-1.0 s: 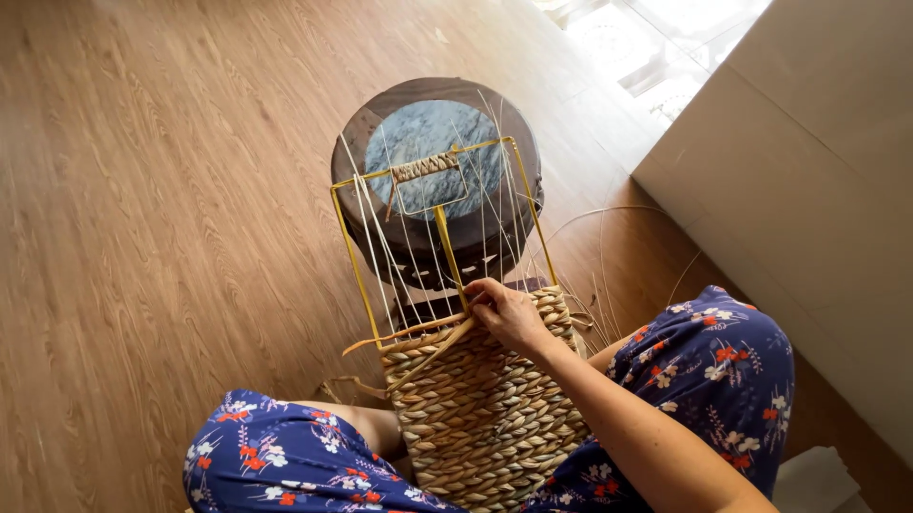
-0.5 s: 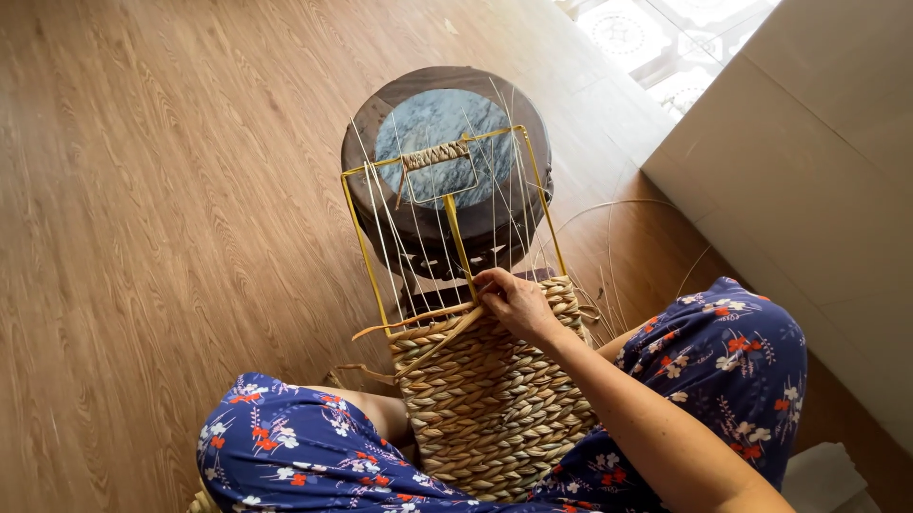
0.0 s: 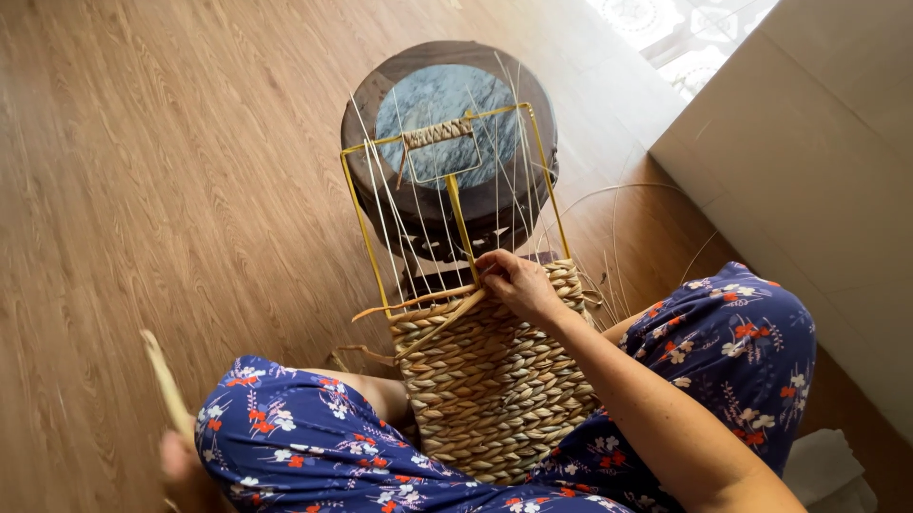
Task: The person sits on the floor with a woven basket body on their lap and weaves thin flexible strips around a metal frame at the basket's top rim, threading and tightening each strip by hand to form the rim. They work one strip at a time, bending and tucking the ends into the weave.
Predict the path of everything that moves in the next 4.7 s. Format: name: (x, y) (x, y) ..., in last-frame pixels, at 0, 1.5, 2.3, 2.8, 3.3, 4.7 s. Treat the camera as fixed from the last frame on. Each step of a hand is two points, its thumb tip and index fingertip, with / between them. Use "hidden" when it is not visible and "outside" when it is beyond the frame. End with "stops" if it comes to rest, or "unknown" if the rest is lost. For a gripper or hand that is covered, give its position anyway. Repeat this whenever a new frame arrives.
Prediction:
long dried straw strip: hidden (389, 344) (382, 356) (385, 237) (360, 252) (401, 244)
thin orange-tan weaving strip: (414, 301) (414, 301) (414, 301) (414, 301) (445, 326) (395, 318)
right hand: (486, 275)/(480, 263) (485, 279)/(481, 264) (490, 274)/(477, 261) (463, 277)/(465, 273) (466, 283)/(466, 282) (456, 279)/(458, 276)

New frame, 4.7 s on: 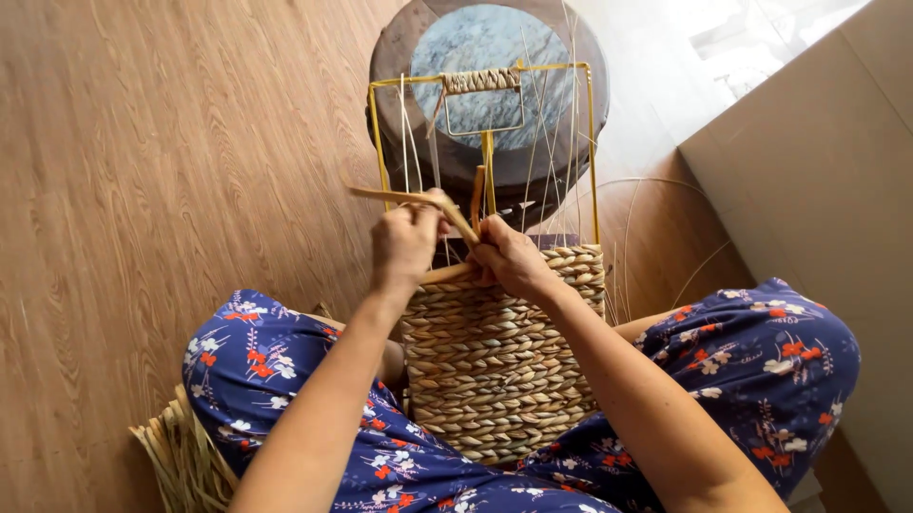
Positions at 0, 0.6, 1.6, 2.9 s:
long dried straw strip: (421, 200) (429, 282) (403, 206) (399, 232)
thin orange-tan weaving strip: (445, 272) (440, 265) hidden (397, 268)
left hand: (435, 205)/(446, 216) (431, 266)/(427, 258) (436, 233)/(443, 226) (422, 276)/(414, 250)
right hand: (473, 246)/(475, 244) (458, 252)/(464, 246) (456, 245)/(456, 236) (423, 259)/(433, 253)

